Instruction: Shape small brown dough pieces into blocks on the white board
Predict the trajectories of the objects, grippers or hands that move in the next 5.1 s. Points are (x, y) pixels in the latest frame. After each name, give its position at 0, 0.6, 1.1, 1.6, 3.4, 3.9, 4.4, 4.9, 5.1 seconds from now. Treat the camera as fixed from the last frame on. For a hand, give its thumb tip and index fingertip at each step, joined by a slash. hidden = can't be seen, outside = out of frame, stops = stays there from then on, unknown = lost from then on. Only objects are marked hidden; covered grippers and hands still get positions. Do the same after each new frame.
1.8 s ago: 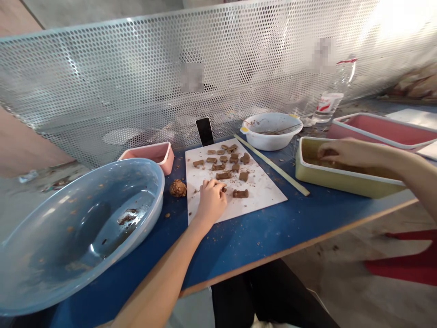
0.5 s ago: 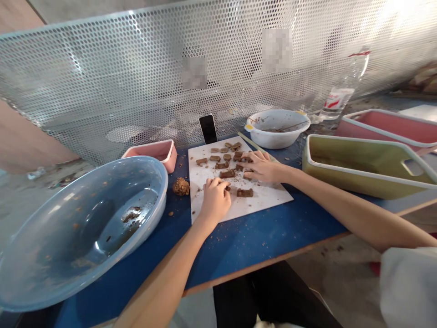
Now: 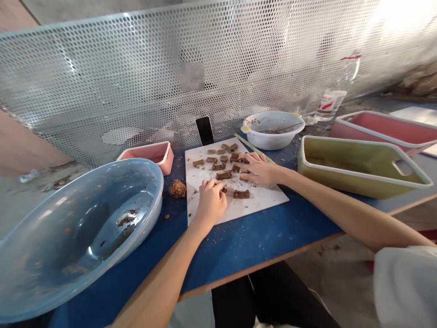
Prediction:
left hand: (217, 191)/(226, 187) (217, 191)/(226, 186) (217, 191)/(226, 186) (217, 191)/(226, 186) (219, 193)/(229, 187) (220, 192)/(228, 188) (220, 192)/(228, 187) (240, 201)/(238, 188) (239, 200)/(238, 189)
right hand: (239, 176)/(231, 166) (242, 178)/(234, 167) (244, 179)/(234, 168) (235, 183)/(225, 169) (268, 161)/(260, 152) (237, 184)/(227, 174) (238, 182)/(227, 174) (251, 185)/(241, 183) (249, 188)/(242, 187)

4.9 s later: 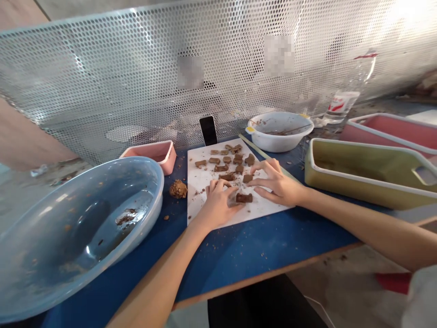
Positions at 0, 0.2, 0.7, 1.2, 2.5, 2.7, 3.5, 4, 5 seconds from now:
brown oblong dough block: (244, 198) (244, 198) (244, 196) (244, 197) (244, 197) (244, 197) (244, 199) (246, 208) (246, 210)
left hand: (243, 204)/(241, 191) (241, 203)/(241, 191) (241, 202)/(240, 191) (240, 199)/(237, 196) (225, 196)/(235, 184) (221, 195)/(234, 187) (227, 197)/(238, 196) (226, 199)/(237, 204) (222, 193)/(234, 194)
right hand: (255, 188)/(244, 185) (253, 191)/(245, 190) (250, 200)/(236, 191) (250, 205)/(233, 193) (249, 201)/(247, 189) (252, 202)/(252, 189) (248, 201)/(252, 195) (251, 214)/(252, 203) (252, 217)/(255, 208)

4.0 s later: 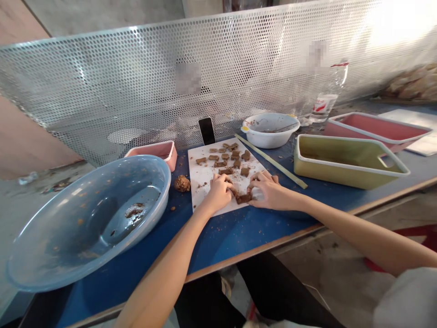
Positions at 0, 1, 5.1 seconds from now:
brown oblong dough block: (244, 198) (244, 199) (245, 178)
left hand: (226, 191)/(236, 195) (222, 186)/(233, 186) (239, 182)/(236, 178)
right hand: (248, 202)/(249, 193) (250, 204)/(252, 197) (243, 176)/(249, 179)

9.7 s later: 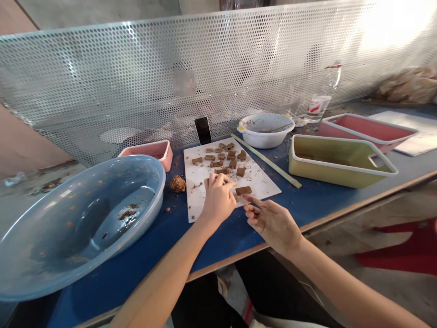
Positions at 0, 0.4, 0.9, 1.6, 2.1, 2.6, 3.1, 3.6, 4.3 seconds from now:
left hand: (226, 191)/(237, 186) (229, 194)/(243, 193) (228, 193)/(243, 191) (229, 194)/(245, 191) (228, 192)/(245, 190) (244, 195)/(241, 187) (241, 196)/(240, 190) (239, 194)/(240, 190) (241, 197)/(237, 183)
right hand: (257, 202)/(248, 198) (255, 202)/(248, 196) (253, 201)/(250, 195) (250, 201)/(248, 195) (252, 202)/(247, 193) (257, 208)/(250, 200) (248, 204)/(244, 189) (243, 208)/(240, 192) (254, 193)/(254, 177)

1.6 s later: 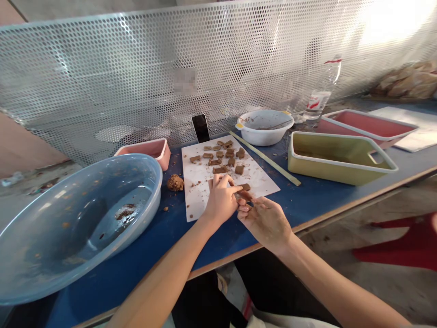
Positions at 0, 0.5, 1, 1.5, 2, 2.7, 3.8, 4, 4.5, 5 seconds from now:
brown oblong dough block: (243, 188) (243, 188) (242, 189) (240, 189) (242, 188) (242, 188) (242, 188) (240, 188) (239, 190) (233, 183)
left hand: (227, 192)/(244, 189) (227, 190)/(243, 188) (242, 193)/(239, 185) (239, 194)/(239, 189) (238, 192)/(239, 189) (240, 195)/(235, 181) (242, 193)/(238, 192) (239, 193)/(236, 190) (239, 195)/(235, 193) (231, 189)/(228, 185)
right hand: (249, 199)/(246, 194) (251, 201)/(246, 191) (255, 206)/(248, 198) (246, 203)/(243, 187) (241, 206)/(238, 191) (252, 191)/(253, 175) (246, 190)/(247, 189) (245, 191)/(245, 188) (244, 192)/(244, 188) (237, 185)/(239, 182)

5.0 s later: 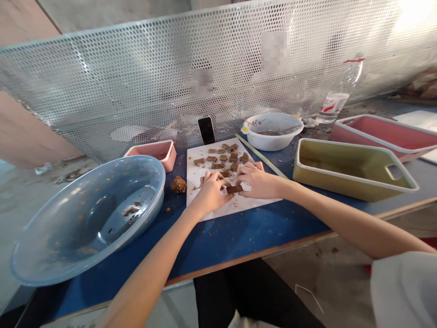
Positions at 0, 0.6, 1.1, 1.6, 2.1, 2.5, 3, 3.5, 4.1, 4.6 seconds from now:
brown oblong dough block: (234, 189) (209, 177) stops
left hand: (232, 195)/(229, 190) (207, 181)/(205, 177) (206, 183)/(204, 179) (197, 180)/(200, 179) (202, 191)/(209, 181) (202, 191)/(209, 181) (203, 190)/(208, 181) (202, 191)/(207, 183) (201, 190)/(206, 182) (199, 188)/(203, 176)
right hand: (238, 191)/(240, 188) (213, 179)/(216, 176) (211, 180)/(212, 176) (217, 176)/(214, 175) (221, 183)/(215, 177) (222, 181)/(213, 175) (222, 181)/(213, 175) (221, 182)/(213, 175) (220, 181)/(212, 174) (220, 176)/(211, 169)

